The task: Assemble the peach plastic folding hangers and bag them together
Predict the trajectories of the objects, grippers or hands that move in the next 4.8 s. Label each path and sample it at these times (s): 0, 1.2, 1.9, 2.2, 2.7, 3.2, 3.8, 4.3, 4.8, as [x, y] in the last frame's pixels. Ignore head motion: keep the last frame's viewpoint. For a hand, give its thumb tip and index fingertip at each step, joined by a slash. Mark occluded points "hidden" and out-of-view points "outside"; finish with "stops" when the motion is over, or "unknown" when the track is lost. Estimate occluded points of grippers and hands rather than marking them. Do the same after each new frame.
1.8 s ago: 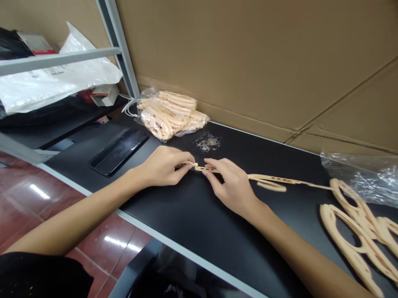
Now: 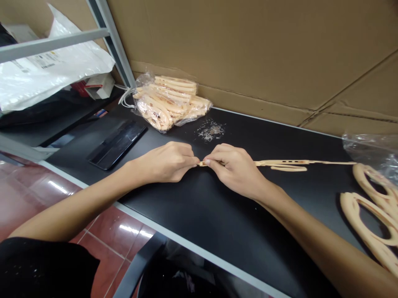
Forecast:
peach folding hanger: [261, 164] [262, 166] [259, 165] [258, 161] [258, 161] [260, 161] [258, 166] [261, 162] [245, 152]
left hand: [195, 164]/[195, 170] [195, 156]/[197, 157] [195, 163]/[197, 166] [197, 164]/[199, 167] [197, 161]/[196, 167] [198, 161]/[193, 168] [195, 161]/[192, 169] [196, 157]/[195, 159] [191, 152]/[200, 152]
right hand: [208, 159]/[201, 168] [210, 157]/[202, 161] [208, 158]/[204, 168] [209, 159]/[205, 168] [208, 159]/[204, 168] [207, 160]/[203, 168] [208, 161]/[201, 168] [206, 161]/[200, 163] [294, 165]/[292, 152]

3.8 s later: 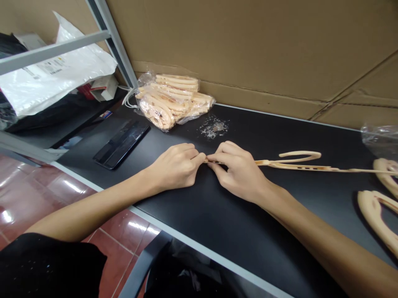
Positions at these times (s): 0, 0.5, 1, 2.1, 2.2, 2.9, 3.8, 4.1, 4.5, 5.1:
peach folding hanger: [264, 163] [267, 158] [251, 148] [243, 142] [244, 142] [246, 143] [246, 143] [246, 143] [247, 142] [254, 130]
left hand: [198, 159]/[195, 167] [199, 155]/[198, 157] [194, 150]/[203, 150] [189, 142]/[189, 142] [190, 142]/[190, 141] [189, 201]/[195, 174] [189, 200]/[195, 175] [188, 199]/[194, 175] [235, 154]/[231, 137] [247, 139]/[252, 127]
right hand: [211, 159]/[204, 166] [209, 159]/[203, 161] [304, 161]/[302, 147] [392, 207]/[376, 197] [385, 195]/[370, 188] [327, 271]/[342, 227] [327, 269]/[345, 227] [337, 241]/[341, 208] [300, 163]/[296, 166] [329, 159]/[328, 162]

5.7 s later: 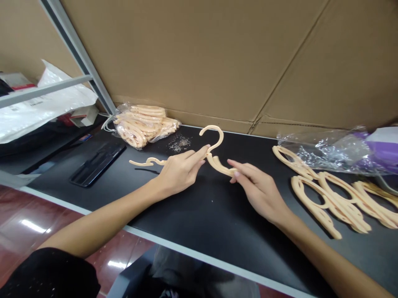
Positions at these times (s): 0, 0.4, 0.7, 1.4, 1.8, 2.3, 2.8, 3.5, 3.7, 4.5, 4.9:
peach folding hanger: [210, 154] [224, 144] [257, 126] [222, 150] [224, 149] [221, 152] [220, 147] [223, 150] [221, 148] [239, 142] [227, 154]
peach hanger arm tip piece: [147, 162] [157, 140] [185, 93] [199, 146] [198, 146] [198, 149] [179, 138] [200, 149] [199, 148] [184, 149] [185, 167]
left hand: [201, 162]/[210, 146] [204, 161]/[208, 149] [181, 134]/[182, 137] [198, 163]/[203, 141] [199, 164]/[200, 142] [198, 152]/[196, 152] [180, 135]/[175, 134] [199, 151]/[204, 147] [199, 156]/[204, 146] [185, 149]/[186, 150] [188, 165]/[184, 173]
right hand: [236, 171]/[227, 161] [237, 171]/[229, 165] [257, 159]/[252, 152] [241, 171]/[235, 167] [242, 170]/[236, 167] [240, 171]/[235, 169] [243, 173]/[242, 162] [245, 168]/[245, 161] [246, 171]/[246, 160] [261, 164]/[263, 156] [250, 169]/[248, 164]

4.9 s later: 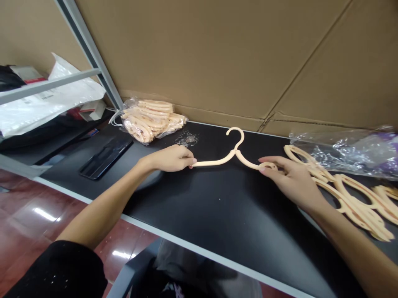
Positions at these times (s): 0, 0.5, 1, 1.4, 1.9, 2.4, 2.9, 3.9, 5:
peach folding hanger: [236, 151] [244, 156] [242, 163] [244, 166] [242, 168] [244, 167] stops
peach hanger arm tip piece: [191, 164] hidden hidden hidden [194, 157] [188, 155] [197, 164] [199, 165] hidden
left hand: [195, 162]/[190, 169] [200, 160]/[198, 166] [194, 165]/[193, 170] [195, 166]/[193, 172] [194, 156]/[191, 163] [196, 159]/[194, 158] [195, 164]/[195, 167] [194, 164]/[193, 169] [191, 170]/[189, 176]
right hand: [260, 167]/[257, 163] [205, 165]/[203, 166] [202, 166]/[202, 171] [203, 168]/[202, 175] [202, 170]/[201, 175] [204, 168]/[203, 171] [205, 167]/[204, 170] [206, 167]/[206, 172] [205, 171]/[203, 178]

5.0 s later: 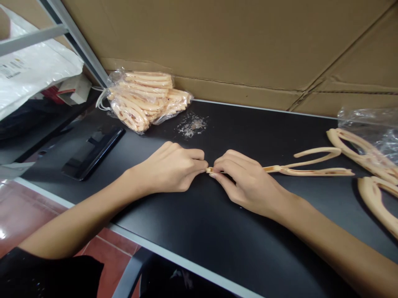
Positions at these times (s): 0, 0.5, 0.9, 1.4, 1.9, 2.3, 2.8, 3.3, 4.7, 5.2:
peach folding hanger: [280, 169] [279, 170] [278, 173] [275, 175] [277, 174] [278, 165] [254, 149] [247, 150] [237, 160] [239, 178]
peach hanger arm tip piece: hidden hidden hidden hidden hidden hidden [185, 149] [201, 135] [201, 149] [223, 149]
left hand: [198, 168]/[195, 174] [196, 170]/[193, 178] [192, 169]/[191, 176] [190, 170]/[191, 175] [201, 169]/[196, 173] [195, 158]/[198, 159] [192, 154]/[194, 152] [188, 148]/[202, 151] [205, 155]/[213, 156] [226, 183]/[226, 167]
right hand: [216, 171]/[214, 180] [216, 175]/[213, 184] [214, 176]/[211, 187] [214, 172]/[213, 184] [210, 172]/[209, 179] [219, 165]/[216, 162] [297, 165]/[290, 150] [298, 165]/[283, 154] [291, 166]/[275, 160] [262, 173]/[251, 164]

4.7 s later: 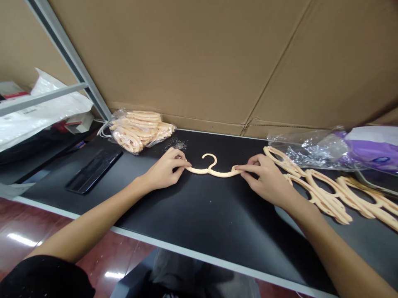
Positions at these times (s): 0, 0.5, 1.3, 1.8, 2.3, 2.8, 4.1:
peach folding hanger: [209, 170] [210, 181] [207, 177] [207, 177] [206, 170] [227, 180] [250, 196]
peach hanger arm tip piece: [184, 164] [198, 162] [201, 164] [201, 164] hidden hidden hidden
left hand: [186, 166]/[192, 168] [201, 185]/[201, 174] [186, 199]/[189, 179] unknown
right hand: [242, 171]/[234, 168] [223, 176]/[217, 171] [227, 202]/[229, 180] [227, 207]/[229, 183] [195, 186]/[191, 170] [220, 198]/[209, 184] [257, 210]/[253, 192]

